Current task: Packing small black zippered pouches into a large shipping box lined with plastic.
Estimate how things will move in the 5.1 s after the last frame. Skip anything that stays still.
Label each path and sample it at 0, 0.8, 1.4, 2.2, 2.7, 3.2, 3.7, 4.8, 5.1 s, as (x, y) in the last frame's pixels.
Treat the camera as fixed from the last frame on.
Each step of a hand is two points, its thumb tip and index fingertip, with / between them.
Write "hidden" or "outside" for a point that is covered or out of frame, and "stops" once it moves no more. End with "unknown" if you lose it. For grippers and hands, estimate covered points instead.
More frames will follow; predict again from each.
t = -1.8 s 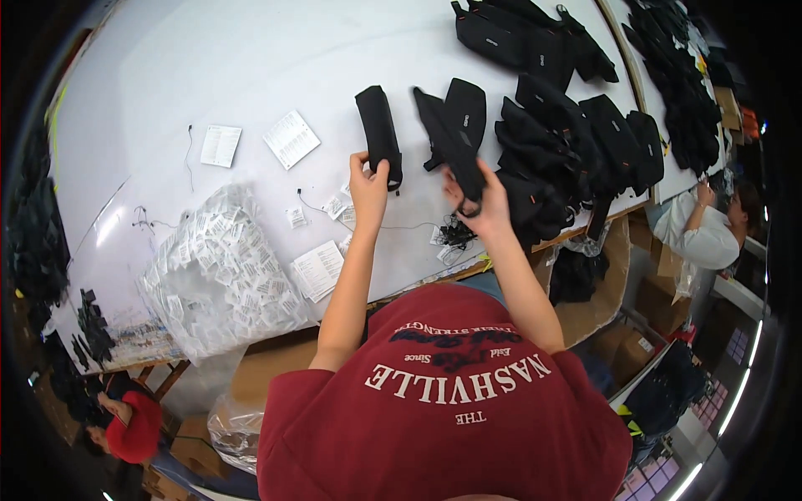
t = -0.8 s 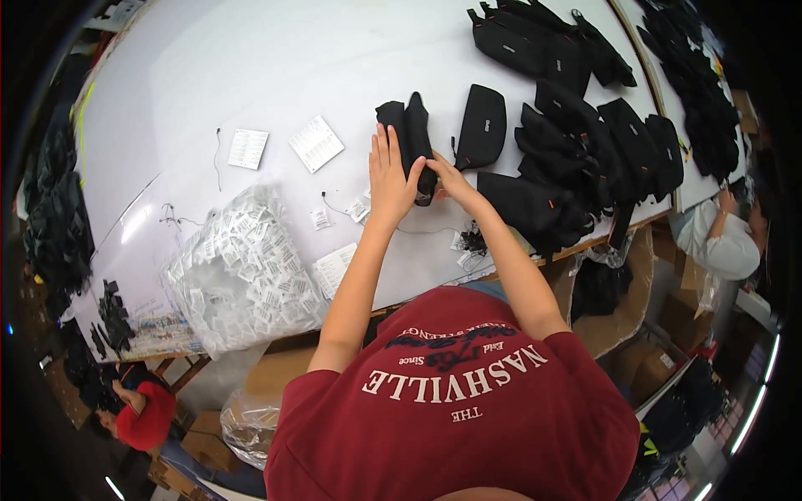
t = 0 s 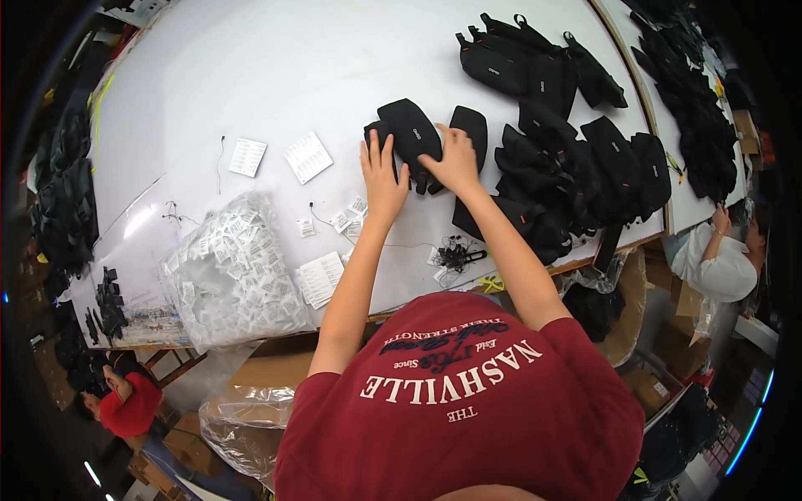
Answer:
black zippered pouch: (376, 135) (368, 138) (370, 137) (365, 144) (366, 146) (370, 141) hidden (373, 149) (369, 153)
black zippered pouch: (412, 138) (392, 149) (396, 151) (384, 150) (387, 151) (389, 147) hidden (389, 150) (385, 153)
black zippered pouch: (471, 130) (471, 130) (435, 143) (414, 157) (413, 156) (408, 151) hidden (406, 150) (401, 152)
black zippered pouch: (546, 127) (546, 127) (546, 127) (496, 107) (461, 97) (431, 153) hidden (421, 151) (419, 151)
black zippered pouch: (493, 69) (493, 69) (493, 69) (493, 69) (493, 69) (493, 69) (489, 67) (439, 150) (439, 148)
left hand: (405, 165)/(390, 136) (400, 164)/(383, 138) (399, 161)/(396, 135) (411, 166)/(411, 143) (416, 164)/(415, 141) (430, 162)/(426, 136) unknown
right hand: (422, 159)/(438, 125) (406, 173)/(399, 157) (442, 164)/(464, 129) (501, 115)/(504, 95) (480, 106)/(475, 85) (441, 147)/(436, 146) (494, 83)/(494, 59) (440, 152)/(448, 141) (470, 144)/(467, 116)

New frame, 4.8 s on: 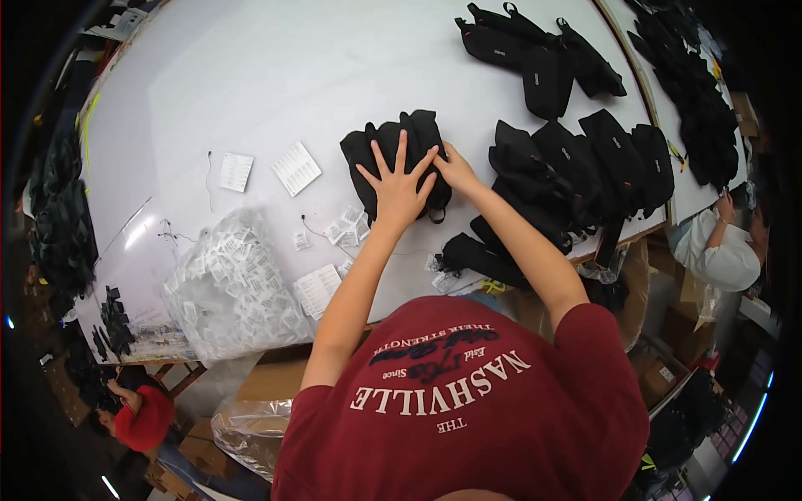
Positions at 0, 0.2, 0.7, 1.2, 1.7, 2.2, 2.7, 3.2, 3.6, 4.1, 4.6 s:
black zippered pouch: (357, 165) (353, 169) (354, 170) (357, 170) (351, 182) stops
black zippered pouch: hidden (545, 148) (484, 91) (454, 147) (447, 149) (445, 148) (446, 145) (436, 146) (429, 144) (429, 148) (423, 150)
black zippered pouch: hidden hidden (506, 154) (506, 154) (506, 154) (470, 137) (469, 145) (467, 145) (460, 141) (459, 142) (451, 144)
black zippered pouch: hidden hidden hidden (553, 156) (553, 156) (553, 156) (553, 156) (548, 150) (532, 129) (459, 134) (464, 138)
left hand: (434, 175)/(432, 146) (434, 176)/(434, 151) (434, 175)/(434, 151) (432, 175)/(433, 150) (452, 171)/(457, 148) (446, 170)/(451, 149) (453, 161)/(458, 139) (468, 157)/(464, 128) (461, 158)/(457, 128) (479, 152)/(477, 128) (481, 158)/(476, 135)
right hand: (431, 152)/(439, 140) (461, 145)/(456, 116) (522, 110)/(514, 86) (455, 150)/(466, 127) (475, 150)/(481, 129) (472, 139)/(480, 114) (469, 144)/(469, 134) (530, 155)/(546, 122) (547, 127)/(549, 104) (473, 153)/(466, 131) (530, 217)/(529, 182)

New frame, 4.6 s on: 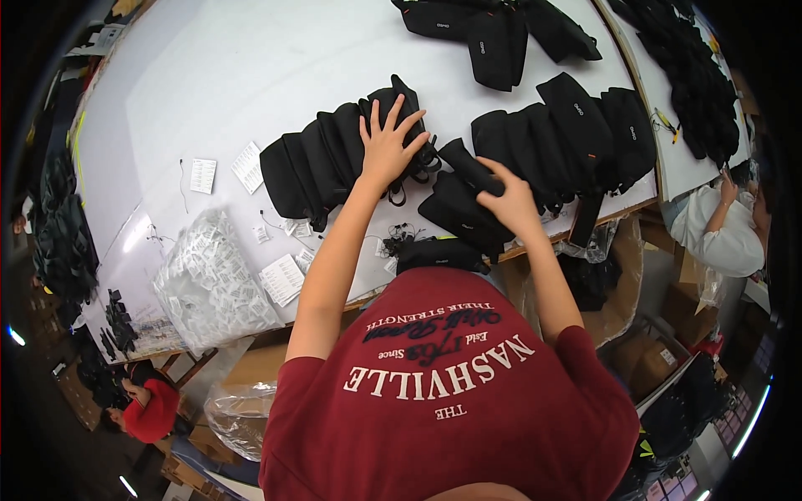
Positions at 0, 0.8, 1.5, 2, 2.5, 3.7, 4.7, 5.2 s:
black zippered pouch: (279, 182) (279, 182) (279, 182) (274, 180) (295, 166) (199, 303) (365, 427) hidden
black zippered pouch: (370, 135) (367, 136) (371, 137) (376, 145) (394, 140) hidden hidden hidden
black zippered pouch: (387, 128) (384, 129) (387, 130) (392, 135) (410, 132) hidden hidden hidden
black zippered pouch: (410, 119) (408, 121) (405, 120) (410, 124) (427, 123) hidden hidden hidden
black zippered pouch: (474, 173) (450, 144) (430, 122) (428, 122) (443, 121) hidden hidden hidden
black zippered pouch: (491, 138) (479, 151) (461, 95) (443, 107) (456, 109) (351, 97) (350, 378) hidden
left hand: (429, 137)/(423, 114) (425, 142)/(418, 117) (423, 142)/(430, 109) (289, 181)/(260, 181) (323, 161)/(297, 154) (280, 244)/(251, 223) (366, 404)/(375, 405) (346, 416)/(344, 425)
right hand: (483, 197)/(482, 159) (507, 177)/(509, 159) (479, 110)/(470, 87) (435, 117)/(456, 97) (430, 128)/(459, 111) (359, 175)/(362, 137) (364, 376)/(349, 358) (352, 377)/(343, 362)

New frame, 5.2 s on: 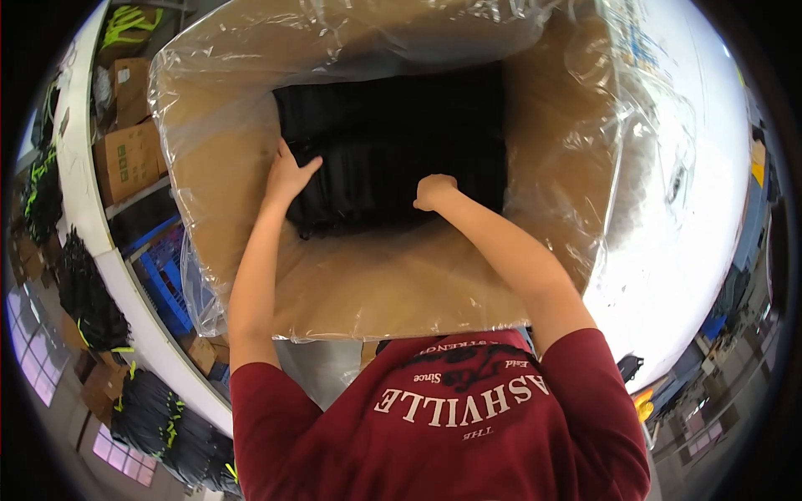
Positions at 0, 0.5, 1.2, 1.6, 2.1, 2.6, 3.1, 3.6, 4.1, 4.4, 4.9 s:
black zippered pouch: hidden hidden (543, 340) (576, 362) (601, 337) (609, 300) (621, 321) (620, 322) (619, 331) stops
black zippered pouch: (566, 380) (566, 380) (566, 380) (566, 380) (572, 379) (600, 343) (606, 331) (606, 332) (609, 338) stops
black zippered pouch: hidden hidden (573, 371) (573, 371) (573, 371) (573, 371) (573, 371) (575, 377) (604, 353) stops
black zippered pouch: hidden hidden (569, 380) (569, 380) (569, 380) (569, 380) (569, 380) (569, 380) (569, 380) (573, 383) (590, 327)
left hand: (322, 160)/(282, 138) (449, 436)/(491, 392) (548, 349)/(546, 337) (565, 379)/(571, 349) (606, 353)/(601, 339) (619, 305)/(622, 297) (603, 334)/(622, 327) (603, 333)/(622, 328) (595, 349)/(620, 331) (594, 346)/(620, 329) (598, 347)/(609, 344)
right hand: (418, 206)/(430, 186) (651, 307)/(631, 285) (532, 354)/(548, 359) (563, 385)/(573, 385) (569, 379)/(574, 378) (593, 356)/(595, 348) (573, 348)/(585, 351) (577, 363)/(586, 362) (593, 357)/(599, 358) (559, 384)/(572, 389) (580, 333)/(591, 330)

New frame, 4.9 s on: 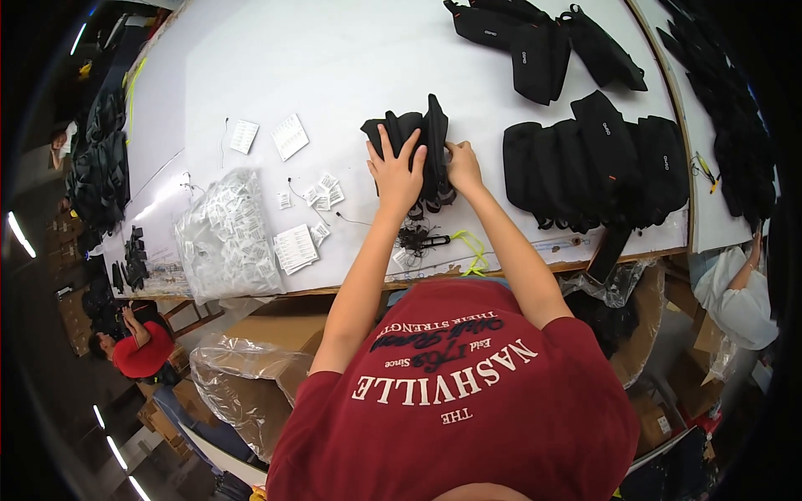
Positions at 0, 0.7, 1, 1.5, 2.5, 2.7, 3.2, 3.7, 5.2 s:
black zippered pouch: (435, 144) (437, 146) (436, 149) (437, 149) (420, 145) stops
black zippered pouch: (523, 165) (523, 157) (506, 144) (480, 151) (453, 142) (453, 145) (454, 148) (457, 147) (450, 144)
black zippered pouch: (548, 169) (548, 169) (548, 169) (548, 169) (481, 135) (472, 143) (486, 147) (483, 145) (483, 135)
black zippered pouch: (571, 165) (571, 165) (571, 165) (571, 165) (571, 165) (571, 165) (559, 170) (499, 141) (492, 133)
black zippered pouch: (605, 138) (605, 138) (605, 138) (605, 138) (605, 138) (605, 138) (605, 138) (605, 138) (515, 134)
black zippered pouch: hidden hidden hidden hidden hidden hidden hidden (551, 179) (524, 136)
left hand: (427, 153)/(416, 128) (445, 156)/(414, 122) (441, 155)/(412, 122) (442, 152)/(447, 120) (458, 150)/(451, 116) (459, 148)/(450, 120) (478, 160)/(474, 132) (488, 149)/(490, 123) (511, 152)/(517, 131)
right hand: (448, 157)/(444, 135) (499, 173)/(501, 140) (500, 156)/(504, 126) (469, 134)/(475, 135) (489, 140)/(481, 138) (477, 144)/(480, 128) (540, 196)/(545, 162) (476, 149)/(494, 123) (532, 126)/(534, 130)

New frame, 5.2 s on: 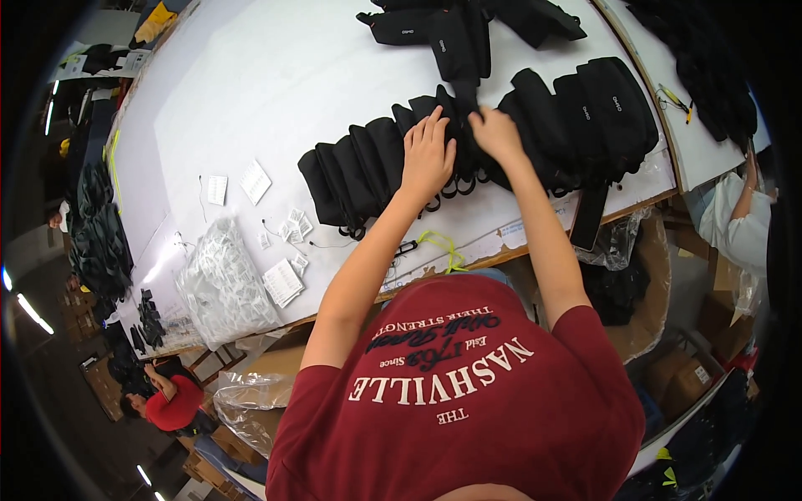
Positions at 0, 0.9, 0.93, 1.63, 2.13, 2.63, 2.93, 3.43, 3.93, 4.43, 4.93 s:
black zippered pouch: (318, 188) (318, 188) (318, 188) (318, 187) (323, 176) (325, 177) (338, 172) (315, 180) (231, 288) (297, 374) (331, 409)
black zippered pouch: (336, 184) (336, 184) (336, 184) (336, 184) (341, 180) (343, 179) (351, 173) hidden hidden hidden hidden
black zippered pouch: (526, 132) (495, 125) (498, 123) (485, 129) (476, 128) (477, 124) (473, 123) (429, 127) (232, 307) (216, 477) (283, 400)
left hand: (456, 144)/(456, 121) (465, 150)/(463, 118) (465, 150)/(463, 119) (323, 185)/(306, 189) (365, 148)/(311, 157) (359, 165)/(302, 157) (370, 164)/(352, 165) (347, 172)/(335, 163) (247, 276)/(240, 253) (243, 461)/(239, 453) (328, 394)/(336, 385)
right hand: (474, 111)/(479, 114) (513, 120)/(509, 102) (515, 117)/(510, 101) (495, 127)/(500, 118) (464, 125)/(489, 111) (471, 123)/(486, 115) (460, 134)/(480, 116) (439, 144)/(453, 120) (307, 206)/(317, 166) (225, 416)/(214, 389) (306, 384)/(304, 361)

